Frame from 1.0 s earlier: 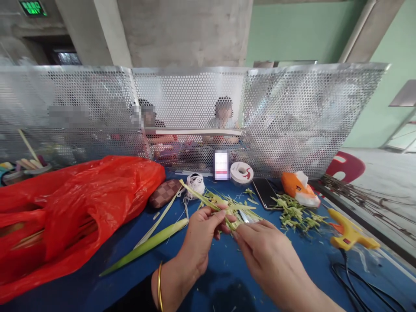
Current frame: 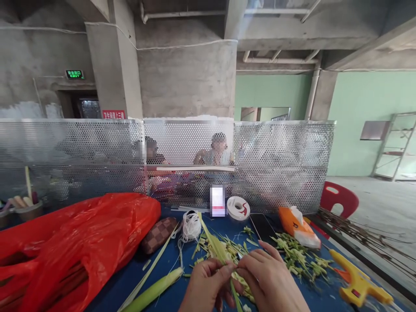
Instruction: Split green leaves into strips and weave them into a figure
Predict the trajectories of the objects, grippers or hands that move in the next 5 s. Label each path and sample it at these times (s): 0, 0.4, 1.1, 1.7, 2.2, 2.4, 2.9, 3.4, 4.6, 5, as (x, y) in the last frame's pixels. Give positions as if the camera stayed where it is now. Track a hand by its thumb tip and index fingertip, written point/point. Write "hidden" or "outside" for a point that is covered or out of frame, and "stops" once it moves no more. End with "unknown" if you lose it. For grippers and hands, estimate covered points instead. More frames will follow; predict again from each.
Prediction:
green leaf strips for weaving: (228, 264) (247, 295) (216, 264) (225, 272) (225, 273) (226, 277) (222, 271) (223, 270) (221, 261) (221, 265)
left hand: (235, 261)/(236, 273) (257, 310)/outside (221, 252)/(223, 253) (234, 261)/(236, 266) (235, 261)/(236, 268) (236, 264)/(235, 268) (232, 264)/(231, 264) (233, 263)/(233, 264) (223, 255)/(225, 255) (226, 257)/(228, 259)
right hand: (244, 264)/(242, 279) (241, 267)/(243, 280) outside/(212, 311) outside outside outside outside (224, 306)/outside (238, 275)/(226, 262) (234, 278)/(225, 271)

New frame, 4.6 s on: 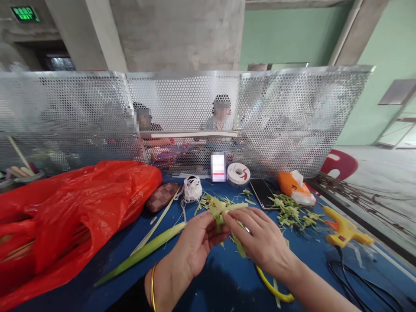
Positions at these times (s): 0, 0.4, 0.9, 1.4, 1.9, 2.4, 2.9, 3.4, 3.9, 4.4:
green leaf strips for weaving: (219, 218) (219, 221) (218, 223) (225, 225) (228, 226) (228, 230) (224, 226) (226, 228) (228, 228) (231, 232)
left hand: (221, 212)/(223, 212) (225, 214)/(227, 216) (228, 214)/(227, 216) (235, 218)/(233, 220) (239, 227)/(242, 226) (239, 227)/(239, 230) (233, 224)/(236, 227) (237, 228)/(240, 232) (237, 227)/(240, 230) (237, 234)/(242, 238)
right hand: (235, 228)/(225, 218) (231, 231)/(223, 225) (232, 232)/(222, 229) (234, 220)/(235, 232) (238, 222)/(239, 220) (236, 224)/(235, 230) (239, 236)/(229, 222) (234, 227)/(234, 234) (243, 223)/(253, 236) (249, 234)/(250, 246)

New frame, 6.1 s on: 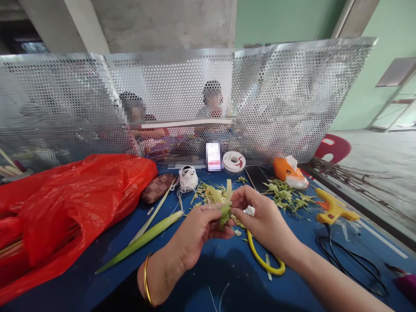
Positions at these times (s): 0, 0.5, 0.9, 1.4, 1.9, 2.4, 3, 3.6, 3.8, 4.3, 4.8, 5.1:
green leaf strips for weaving: (226, 211) (223, 210) (225, 214) (217, 205) (212, 199) (213, 195) (219, 206) (222, 205) (221, 207) (232, 220) (234, 226) (236, 239)
left hand: (228, 211)/(235, 215) (226, 206)/(234, 211) (230, 210)/(236, 215) (219, 203)/(226, 201) (209, 198)/(218, 194) (218, 200)/(219, 191) (230, 209)/(232, 201) (229, 210)/(225, 207) (227, 208)/(223, 210) (239, 221)/(235, 228) (242, 229)/(240, 237) (240, 240)/(239, 231)
right hand: (235, 210)/(233, 206) (235, 205)/(235, 206) (229, 203)/(231, 203) (234, 191)/(233, 200) (213, 223)/(212, 224) (219, 228)/(220, 235) (226, 202)/(228, 213) (240, 190)/(244, 200) (239, 191)/(242, 202) (230, 202)/(233, 213) (237, 194)/(238, 197) (227, 218)/(229, 223)

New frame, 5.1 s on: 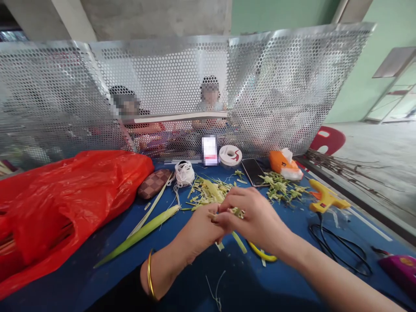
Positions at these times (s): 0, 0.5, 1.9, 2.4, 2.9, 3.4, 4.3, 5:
green leaf strips for weaving: (231, 231) (230, 221) (240, 245) (224, 210) (219, 208) (213, 194) (222, 208) (229, 217)
left hand: (235, 231)/(233, 223) (235, 213)/(233, 226) (244, 235)/(237, 248) (228, 202)/(235, 214) (227, 202)/(229, 205) (220, 199)/(222, 191) (225, 211)/(226, 208) (235, 221)/(232, 216)
right hand: (222, 210)/(224, 216) (223, 203)/(227, 209) (219, 208)/(222, 218) (224, 190)/(226, 204) (237, 183)/(233, 188) (212, 209)/(212, 221) (229, 194)/(228, 199) (238, 183)/(236, 176)

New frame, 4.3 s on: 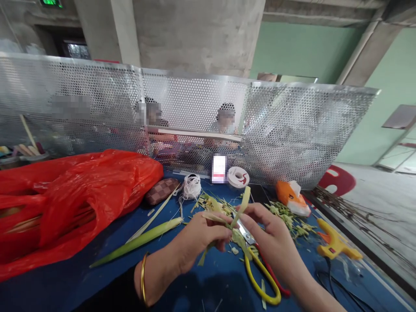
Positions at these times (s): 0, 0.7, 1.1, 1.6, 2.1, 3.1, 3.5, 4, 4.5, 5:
green leaf strips for weaving: (233, 228) (237, 239) (238, 253) (238, 246) (227, 216) (229, 221) (229, 219) (233, 225) (233, 232) (228, 213)
left hand: (236, 232)/(236, 229) (244, 245)/(239, 239) (251, 266)/(244, 260) (250, 253)/(241, 265) (236, 224)/(235, 224) (237, 220)/(228, 226) (232, 220)/(228, 219) (240, 226)/(236, 236) (243, 235)/(241, 244) (234, 218)/(231, 210)
right hand: (241, 215)/(238, 221) (250, 207)/(248, 199) (229, 232)/(231, 242) (236, 223)/(239, 233) (241, 219)/(241, 229) (233, 234)/(234, 254) (230, 228)/(234, 247) (236, 216)/(236, 224) (243, 213)/(240, 223) (225, 227)/(222, 235)

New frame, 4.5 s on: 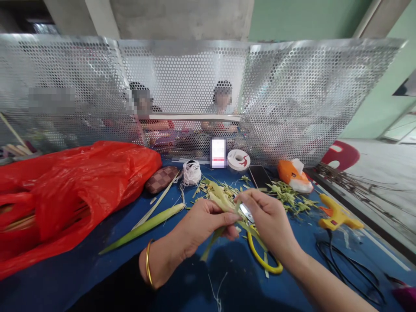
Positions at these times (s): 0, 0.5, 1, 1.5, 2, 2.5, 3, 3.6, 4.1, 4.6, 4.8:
green leaf strips for weaving: (233, 214) (227, 195) (225, 199) (222, 197) (221, 198) (236, 232) (234, 221) (225, 192) (227, 188) (232, 205) (229, 202)
left hand: (243, 216)/(241, 225) (233, 200)/(230, 192) (233, 204)/(228, 201) (223, 192)/(229, 192) (231, 201)/(228, 202) (239, 231)/(231, 241) (241, 226)/(236, 239) (229, 201)/(230, 190) (206, 190)/(205, 180) (239, 207)/(237, 204) (237, 204)/(232, 203)
right hand: (242, 195)/(240, 204) (224, 210)/(222, 217) (226, 212)/(233, 231) (235, 197)/(232, 212) (237, 202)/(238, 215) (227, 212)/(229, 218) (237, 203)/(234, 209) (224, 207)/(226, 208) (252, 194)/(250, 204) (249, 197)/(241, 195) (254, 184)/(254, 182)

